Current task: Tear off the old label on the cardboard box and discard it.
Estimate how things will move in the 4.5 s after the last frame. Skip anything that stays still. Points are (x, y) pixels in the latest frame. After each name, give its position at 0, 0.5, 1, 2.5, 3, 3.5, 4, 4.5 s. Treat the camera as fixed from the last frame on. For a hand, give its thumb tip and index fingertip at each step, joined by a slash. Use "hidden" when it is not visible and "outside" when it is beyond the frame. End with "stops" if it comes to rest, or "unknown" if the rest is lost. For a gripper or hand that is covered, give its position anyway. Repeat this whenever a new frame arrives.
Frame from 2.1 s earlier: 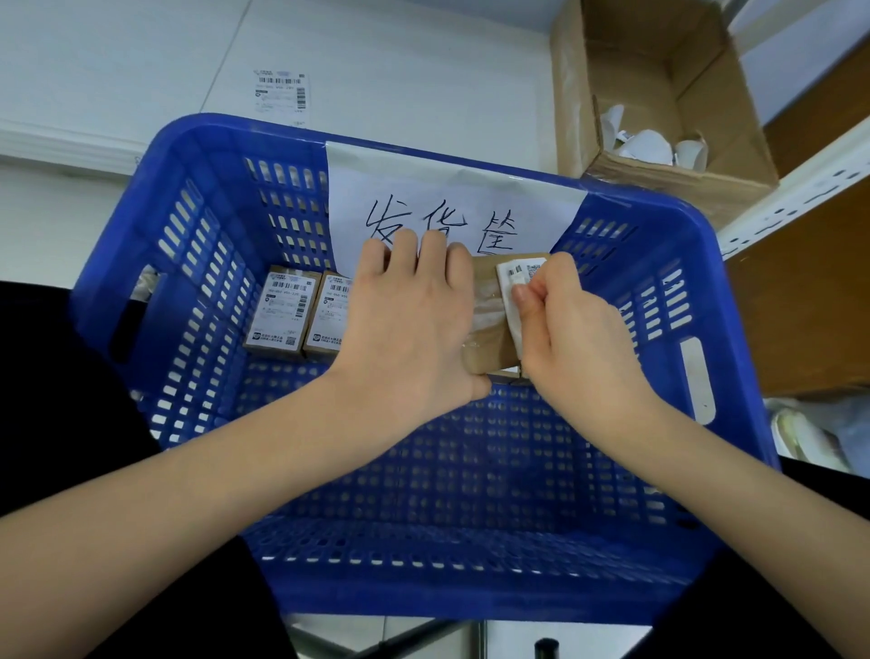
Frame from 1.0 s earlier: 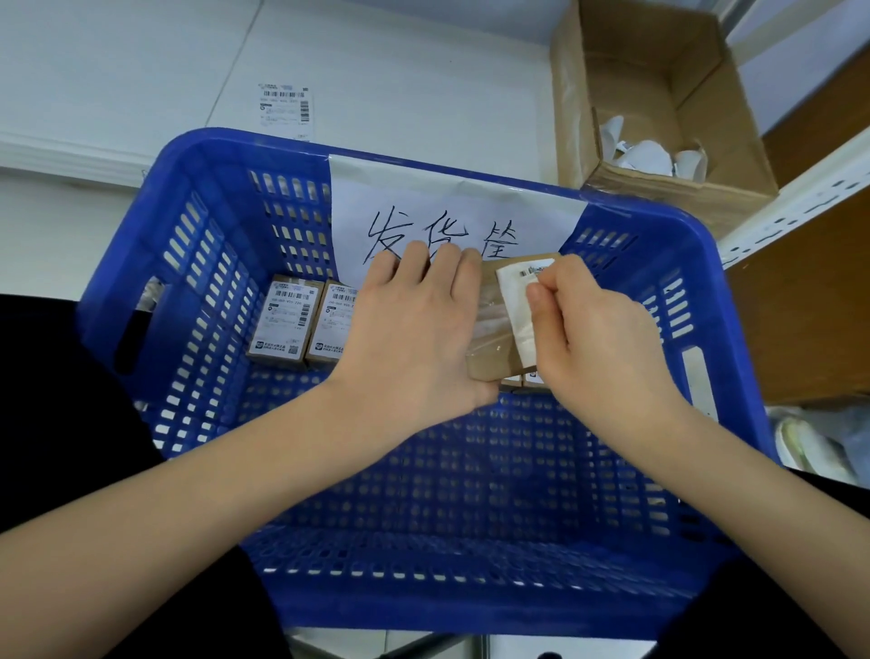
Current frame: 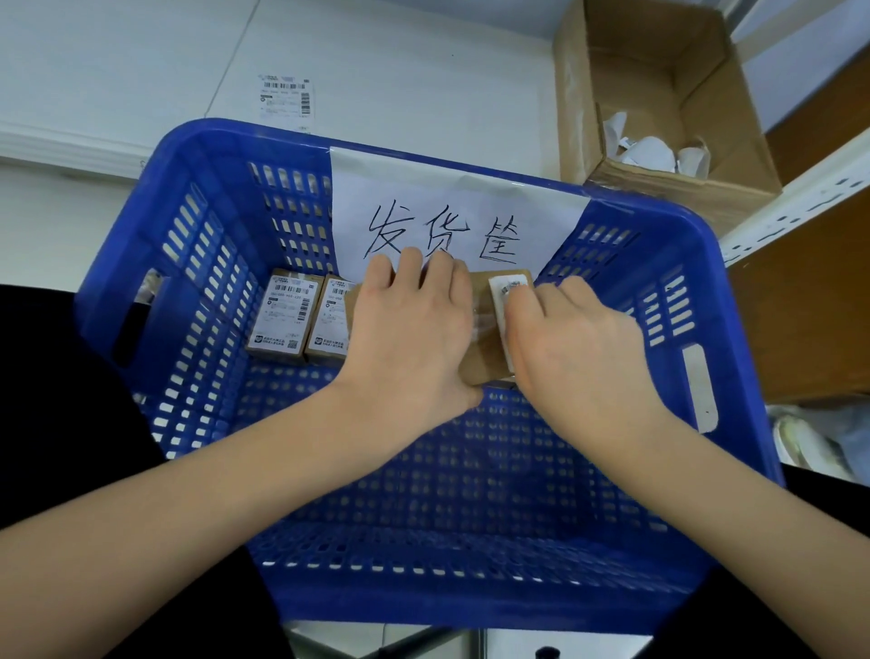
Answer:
small taped cardboard box: (442, 330) (442, 323) (448, 324) (437, 334) (445, 324) (441, 352) (438, 335) (441, 319)
old white shipping label: (506, 307) (512, 311) (513, 285) (514, 316) (516, 286) (512, 288) (508, 290) (528, 301)
left hand: (471, 394)/(428, 291) (463, 388)/(423, 285) (474, 383)/(431, 281) (481, 368)/(450, 264) (480, 378)/(439, 259) (475, 426)/(443, 309) (472, 410)/(432, 295) (479, 374)/(438, 269)
right hand: (549, 339)/(540, 334) (520, 279)/(510, 300) (502, 293)/(522, 313) (537, 313)/(537, 321) (510, 300)/(529, 320) (497, 294)/(529, 311) (498, 293)/(522, 301) (533, 282)/(531, 303)

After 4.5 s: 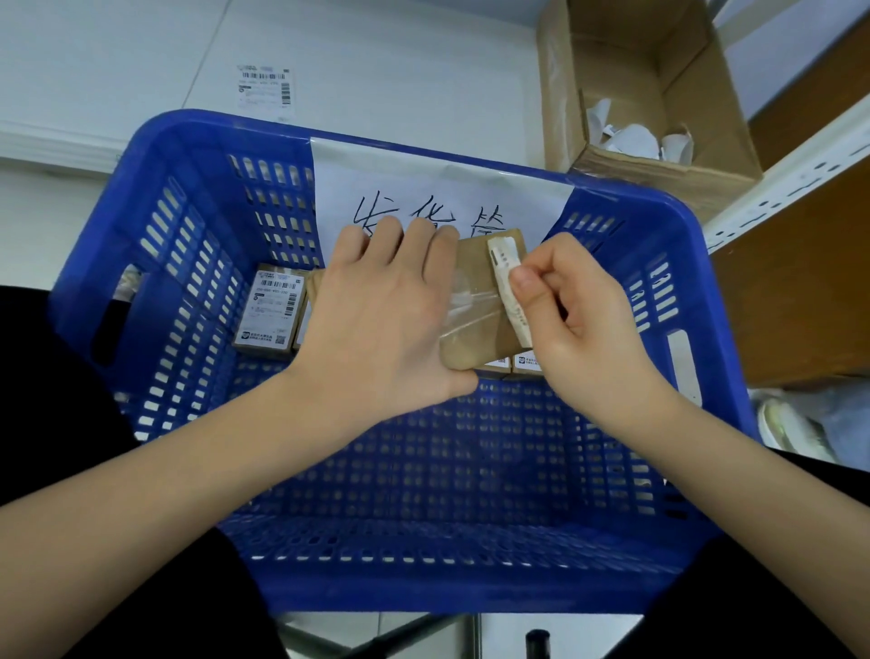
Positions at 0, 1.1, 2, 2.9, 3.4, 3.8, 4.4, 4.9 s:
small taped cardboard box: (424, 308) (413, 312) (429, 308) (430, 305) (419, 306) (416, 302) (413, 304) (409, 278)
old white shipping label: (510, 288) (495, 278) (531, 287) (560, 273) (498, 290) (489, 289) (465, 263) (473, 269)
left hand: (463, 363)/(421, 258) (456, 374)/(410, 259) (462, 362)/(429, 254) (467, 367)/(424, 260) (464, 373)/(416, 269) (463, 366)/(412, 261) (462, 367)/(409, 271) (454, 348)/(398, 246)
right hand: (514, 269)/(514, 290) (496, 276)/(510, 288) (527, 271)/(531, 295) (553, 224)/(536, 254) (507, 249)/(486, 270) (499, 259)/(495, 246) (479, 296)/(476, 273) (460, 292)/(475, 285)

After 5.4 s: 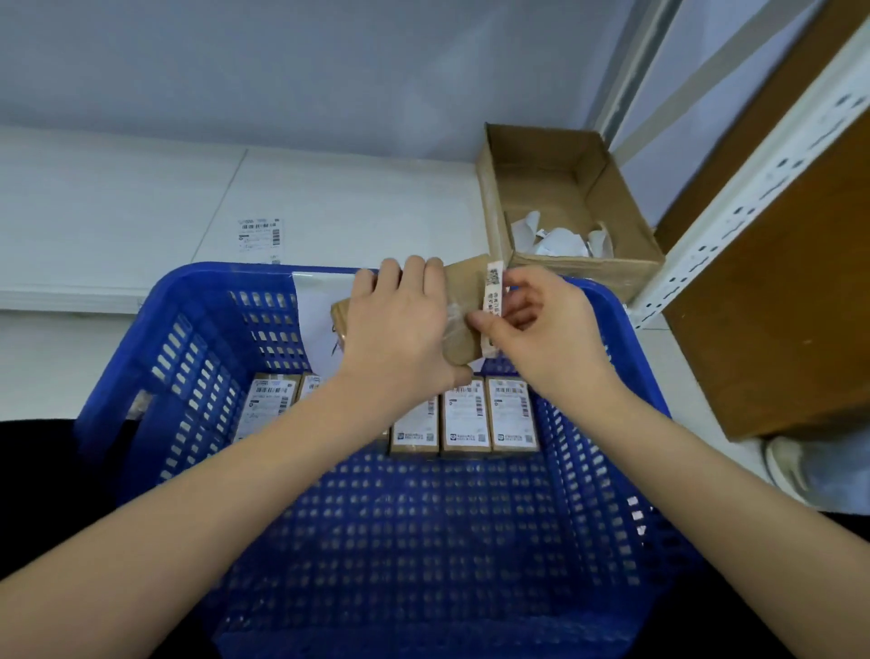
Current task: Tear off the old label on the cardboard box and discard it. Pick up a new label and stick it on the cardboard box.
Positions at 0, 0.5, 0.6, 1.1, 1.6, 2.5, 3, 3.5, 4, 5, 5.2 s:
small taped cardboard box: (419, 318) (489, 247) (494, 245) (507, 245) (516, 202) (484, 214) (467, 225) (389, 229) (323, 185) (326, 212) (329, 213)
old white shipping label: (492, 302) (547, 214) (558, 211) (561, 223) (591, 170) (577, 246) stops
left hand: (460, 374)/(422, 278) (543, 289)/(503, 207) (552, 287)/(511, 205) (556, 288)/(525, 213) (554, 237)/(527, 167) (517, 246)/(494, 183) (497, 260)/(483, 186) (375, 278)/(374, 188) (278, 228)/(247, 129) (278, 256)/(250, 243) (280, 254)/(247, 245)
right hand: (467, 310)/(483, 285) (549, 223)/(556, 194) (561, 218)/(564, 207) (564, 219)/(573, 226) (591, 176)/(596, 181) (587, 211)/(588, 198) (507, 267)/(492, 170) (428, 275)/(414, 183) (346, 232)/(338, 162) (317, 234)/(340, 193) (318, 236)/(342, 196)

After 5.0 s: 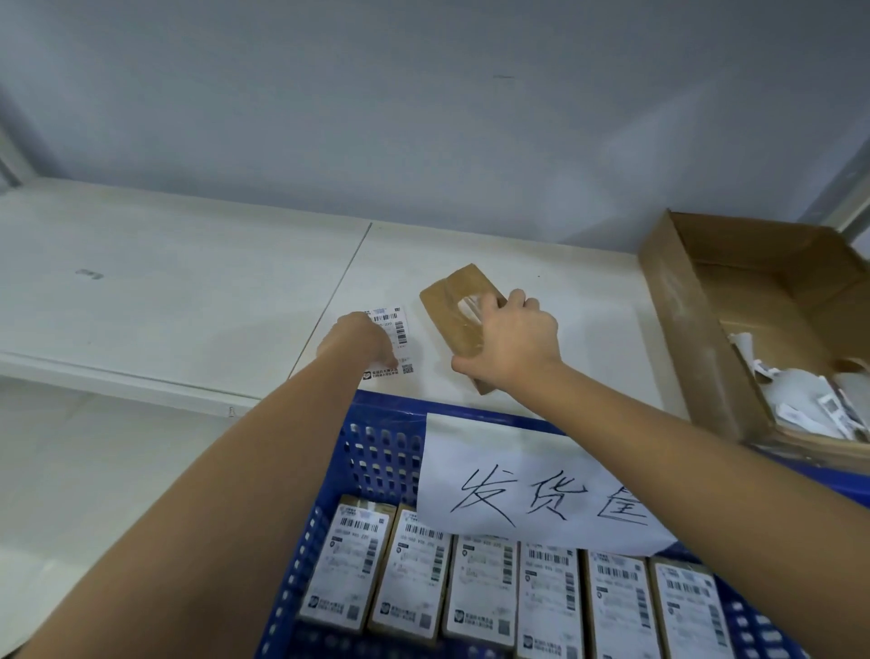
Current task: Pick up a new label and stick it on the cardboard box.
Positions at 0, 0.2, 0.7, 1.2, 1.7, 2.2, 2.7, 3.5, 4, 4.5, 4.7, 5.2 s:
small taped cardboard box: (469, 323) (472, 326) (497, 320) (693, 451) outside outside outside outside outside outside outside outside
new printed shipping label: (386, 341) (387, 342) (393, 307) (524, 384) outside outside outside outside outside outside outside outside
left hand: (394, 365)/(363, 344) (397, 363)/(359, 346) (389, 326)/(369, 330) (528, 422)/(511, 421) outside outside outside outside/(687, 622) outside outside outside outside
right hand: (454, 352)/(488, 300) (455, 356)/(489, 304) (479, 351)/(517, 298) (644, 498)/(739, 421) outside outside outside outside outside outside outside outside

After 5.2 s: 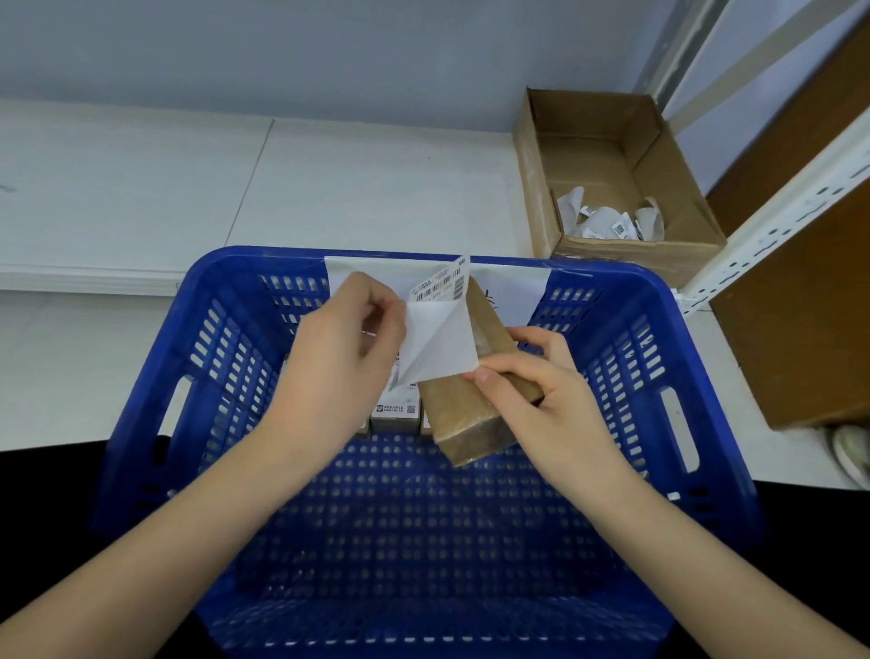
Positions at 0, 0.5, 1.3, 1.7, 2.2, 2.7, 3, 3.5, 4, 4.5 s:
small taped cardboard box: (469, 378) (469, 377) (469, 387) (498, 372) (528, 365) (510, 366) (486, 368) (465, 354) (442, 330) (456, 341)
new printed shipping label: (428, 310) (462, 323) (424, 360) (393, 330) (366, 296) (416, 281) (438, 312) (445, 300) (436, 283) (449, 298)
glossy label backing paper: (446, 348) (457, 372) (451, 384) (459, 342) (479, 324) (483, 331) (478, 358) (465, 371) (496, 342) (490, 374)
left hand: (396, 304)/(403, 307) (433, 357)/(458, 353) (422, 349)/(416, 324) (374, 319)/(368, 316) (334, 296)/(323, 290) (387, 317)/(386, 314) (420, 339)/(415, 346) (416, 323)/(418, 315) (398, 301)/(400, 281) (412, 307)/(418, 290)
right hand: (470, 374)/(459, 378) (488, 348)/(462, 362) (465, 376)/(462, 381) (486, 356)/(482, 358) (522, 345)/(516, 344) (509, 345)/(503, 345) (490, 351)/(483, 353) (488, 351)/(482, 350) (521, 348)/(529, 356) (488, 364)/(492, 284)

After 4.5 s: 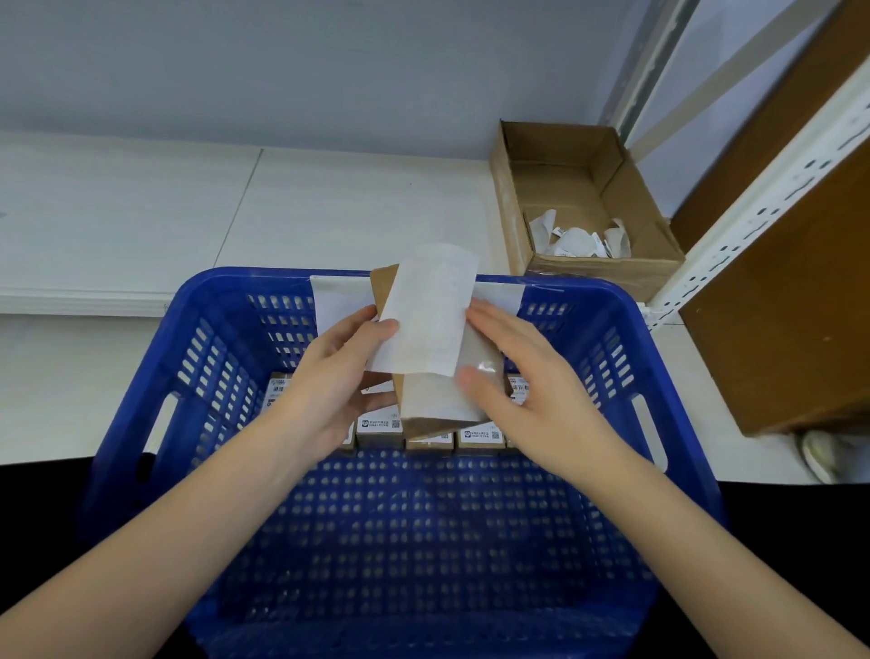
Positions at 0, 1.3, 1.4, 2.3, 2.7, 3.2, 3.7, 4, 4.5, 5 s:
small taped cardboard box: (432, 351) (509, 260) (508, 267) (509, 280) (486, 296) (444, 347) (454, 335) (439, 334) (447, 326) (439, 323)
new printed shipping label: (426, 311) (504, 232) (504, 240) (502, 253) (478, 265) (433, 314) (364, 242) (422, 282) (444, 296) (426, 308)
glossy label backing paper: (465, 380) (592, 204) (585, 210) (561, 232) stops
left hand: (391, 319)/(397, 304) (483, 231)/(465, 216) (482, 237)/(467, 224) (481, 249)/(467, 237) (455, 265)/(439, 251) (403, 317)/(402, 301) (368, 285)/(359, 295) (390, 297)/(400, 339) (438, 343)/(394, 295) (405, 284)/(405, 318)
right hand: (460, 369)/(462, 297) (611, 211)/(611, 196) (606, 228)/(607, 211) (569, 244)/(571, 225) (562, 241)/(548, 246) (464, 343)/(471, 307) (463, 328)/(452, 320) (439, 306)/(433, 316) (456, 310)/(451, 312) (451, 324)/(450, 322)

